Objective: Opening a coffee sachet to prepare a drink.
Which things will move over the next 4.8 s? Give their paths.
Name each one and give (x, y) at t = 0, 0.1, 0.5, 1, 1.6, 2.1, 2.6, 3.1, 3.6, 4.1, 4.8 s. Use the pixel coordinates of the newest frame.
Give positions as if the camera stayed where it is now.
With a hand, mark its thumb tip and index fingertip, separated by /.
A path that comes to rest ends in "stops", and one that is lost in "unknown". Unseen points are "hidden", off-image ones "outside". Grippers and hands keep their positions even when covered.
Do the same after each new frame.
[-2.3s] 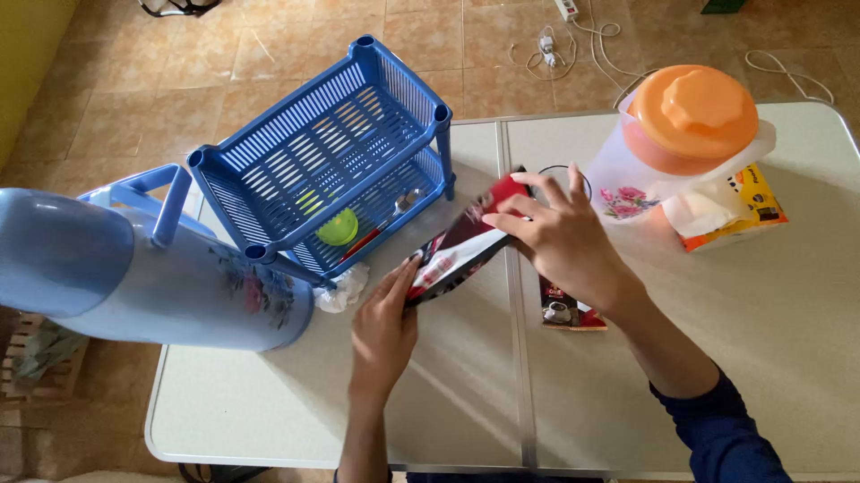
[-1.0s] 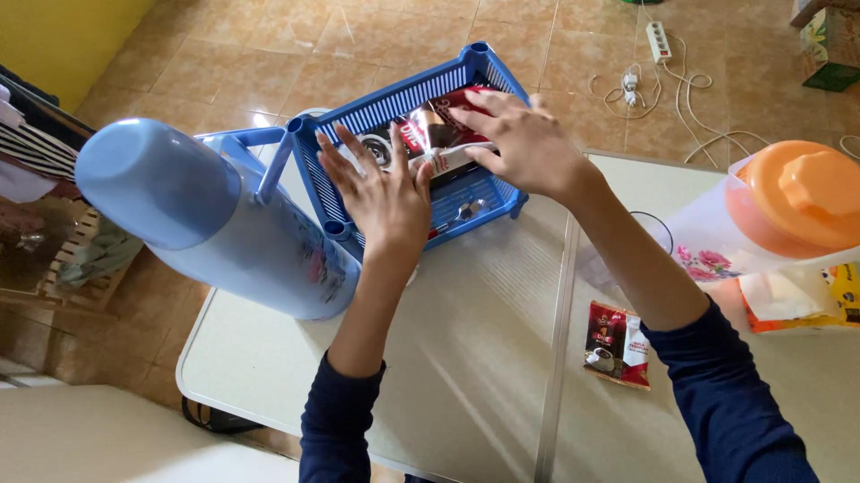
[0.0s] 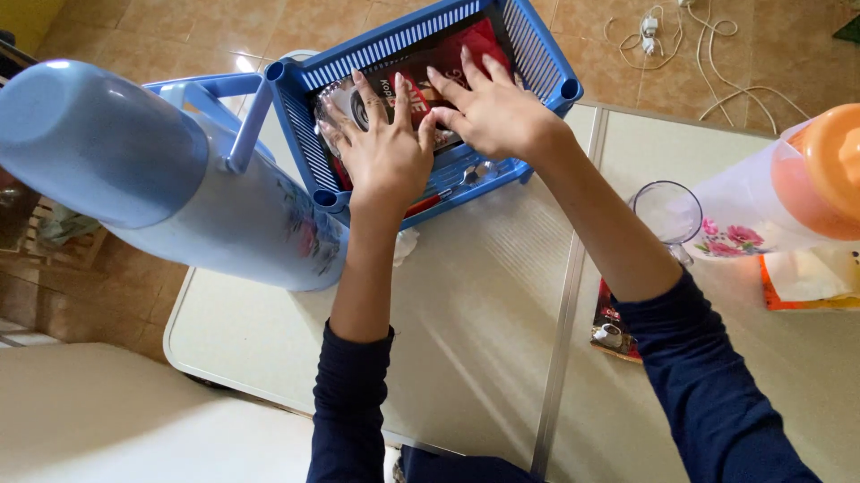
large red coffee bag: (414, 97) (417, 99) (444, 104) stops
small red coffee sachet: (614, 326) (614, 326) (614, 326) (601, 309) (533, 285) (529, 282) (547, 298) (563, 290) (518, 266) (544, 253) (543, 244)
clear plastic mug: (660, 221) (660, 221) (660, 221) (660, 221) (660, 221) (671, 242) (700, 239) stops
left hand: (432, 115)/(400, 75) (433, 118)/(398, 77) (544, 222)/(550, 185) (600, 281)/(588, 265) (535, 249)/(522, 247) (527, 242)/(516, 242) (547, 266)/(539, 243) (546, 276)/(552, 274) (491, 211)/(566, 196) (485, 220)/(554, 212) (528, 233)/(546, 231)
right hand: (435, 113)/(433, 67) (436, 118)/(433, 71) (586, 225)/(576, 196) (609, 297)/(651, 275) (665, 269)/(672, 258) (643, 266)/(680, 195) (570, 288)/(583, 253) (584, 279)/(594, 278) (554, 241)/(564, 248) (573, 231)/(588, 254) (559, 267)/(582, 285)

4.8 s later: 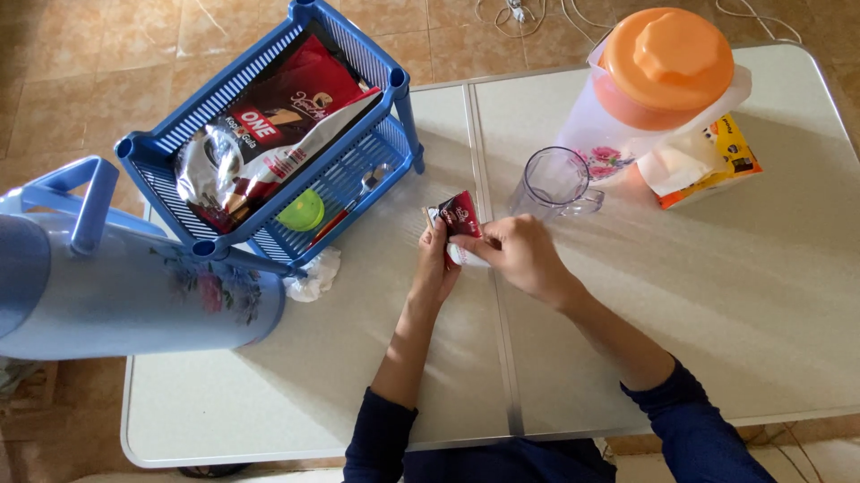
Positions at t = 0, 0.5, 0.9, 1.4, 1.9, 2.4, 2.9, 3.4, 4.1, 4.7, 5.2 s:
small red coffee sachet: (457, 225) (464, 222) (522, 212) (524, 235) (466, 230) (486, 257) (472, 222) (487, 253) (492, 254) (499, 251) (504, 249)
left hand: (439, 220)/(456, 214) (466, 241)/(472, 232) (402, 214)/(462, 200) (392, 210)/(457, 189) (444, 219)/(460, 228) (471, 247)/(475, 235) (504, 241)/(488, 245) (466, 220)/(470, 229) (465, 214)/(484, 216) (491, 222)/(490, 221) (506, 217)/(491, 216)
right hand: (460, 243)/(490, 253) (482, 238)/(491, 235) (500, 221)/(492, 233) (488, 236)/(479, 228) (490, 231)/(501, 234) (498, 251)/(497, 245) (488, 230)/(491, 219) (505, 230)/(500, 220) (502, 231)/(502, 224) (507, 228)/(507, 222) (510, 231)/(508, 219)

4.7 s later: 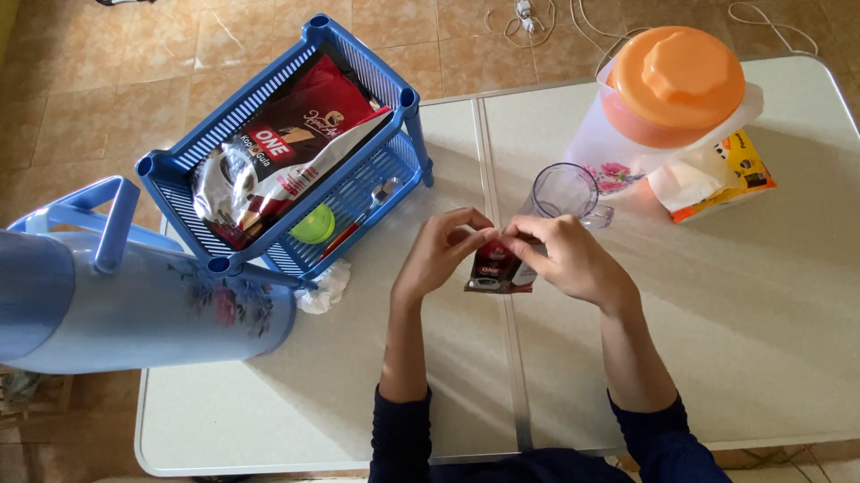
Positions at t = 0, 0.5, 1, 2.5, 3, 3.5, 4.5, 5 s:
small red coffee sachet: (501, 264) (506, 262) (507, 267) (496, 266) (502, 273) (511, 278) (518, 284) (505, 266)
left hand: (493, 236)/(492, 235) (507, 232)/(492, 230) (504, 234)/(494, 239) (496, 239)/(484, 242) (507, 255)/(502, 252) (509, 254)/(505, 251) (433, 207)/(439, 227) (507, 244)/(497, 255)
right hand: (509, 243)/(508, 236) (512, 245)/(509, 233) (514, 248)/(510, 237) (501, 256)/(501, 246) (509, 266)/(509, 257) (514, 268)/(515, 258) (523, 259)/(519, 245) (515, 256)/(507, 246)

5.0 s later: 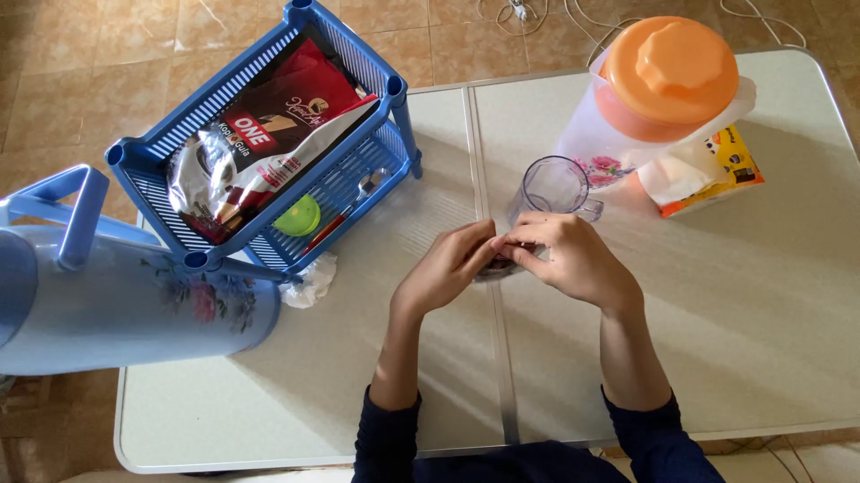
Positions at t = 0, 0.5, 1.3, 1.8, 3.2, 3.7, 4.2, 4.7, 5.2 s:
small red coffee sachet: (500, 263) (506, 265) (504, 279) (521, 307) (515, 276) (518, 283) (511, 274) (499, 261) (505, 292)
left hand: (502, 241)/(491, 252) (501, 240)/(489, 248) (511, 262)/(508, 266) (502, 260)/(498, 267) (502, 236)/(492, 231) (499, 242)/(489, 248) (497, 250)/(483, 250) (489, 226)/(478, 245) (502, 263)/(487, 276)
right hand: (510, 253)/(502, 243) (514, 253)/(518, 252) (520, 274)/(517, 262) (517, 265)/(527, 271) (514, 254)/(512, 246) (509, 262)/(505, 253) (511, 259)/(510, 256) (501, 250)/(508, 248) (507, 278)/(508, 267)

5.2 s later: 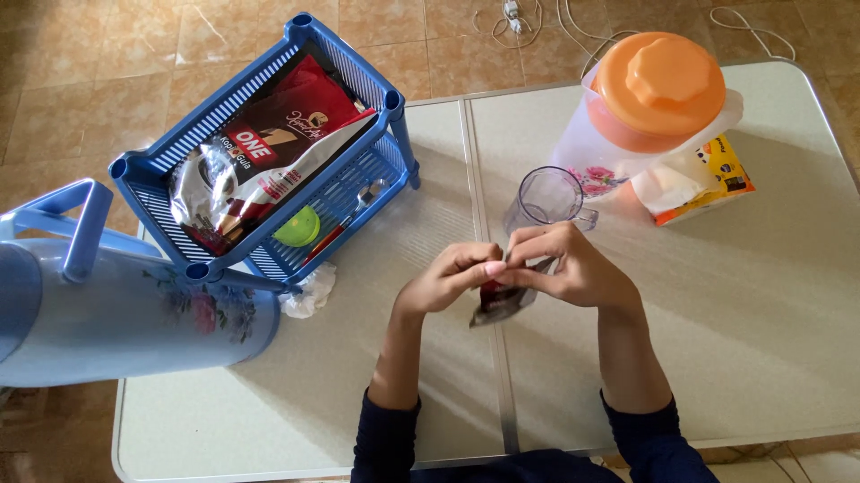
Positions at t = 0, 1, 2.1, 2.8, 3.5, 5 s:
small red coffee sachet: (503, 295) (497, 286) (528, 300) (500, 276) (519, 277) (506, 281)
left hand: (499, 267)/(485, 280) (515, 279)/(502, 269) (502, 249)/(497, 257) (496, 238)/(491, 229) (510, 241)/(503, 229) (503, 248)/(497, 266)
right hand: (504, 281)/(505, 271) (512, 273)/(515, 265) (506, 249)/(513, 256) (508, 252)/(510, 253) (518, 255)/(516, 247) (515, 266)/(512, 256)

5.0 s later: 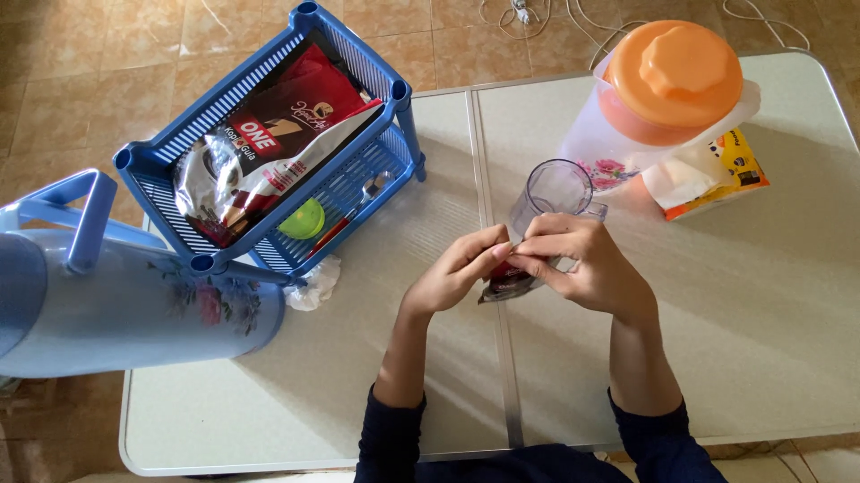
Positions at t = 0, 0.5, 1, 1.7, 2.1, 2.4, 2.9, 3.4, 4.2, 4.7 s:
small red coffee sachet: (509, 278) (508, 268) (504, 271) (503, 255) (505, 271) (507, 267) (503, 272) (503, 295) (497, 272) (511, 275)
left hand: (507, 245)/(501, 263) (507, 240)/(508, 251) (511, 255)/(500, 255) (501, 231)/(488, 245) (509, 245)/(497, 252) (504, 245)/(493, 251) (515, 253)/(495, 247) (512, 279)/(499, 268) (502, 249)/(501, 242) (508, 244)/(503, 239)
right hand: (519, 263)/(515, 252) (515, 256)/(515, 246) (511, 262)/(518, 251) (506, 255)/(509, 246) (513, 263)/(513, 252) (512, 262)/(507, 249) (517, 262)/(511, 252) (518, 277)/(520, 270) (508, 264)/(506, 252) (515, 259)/(512, 246)

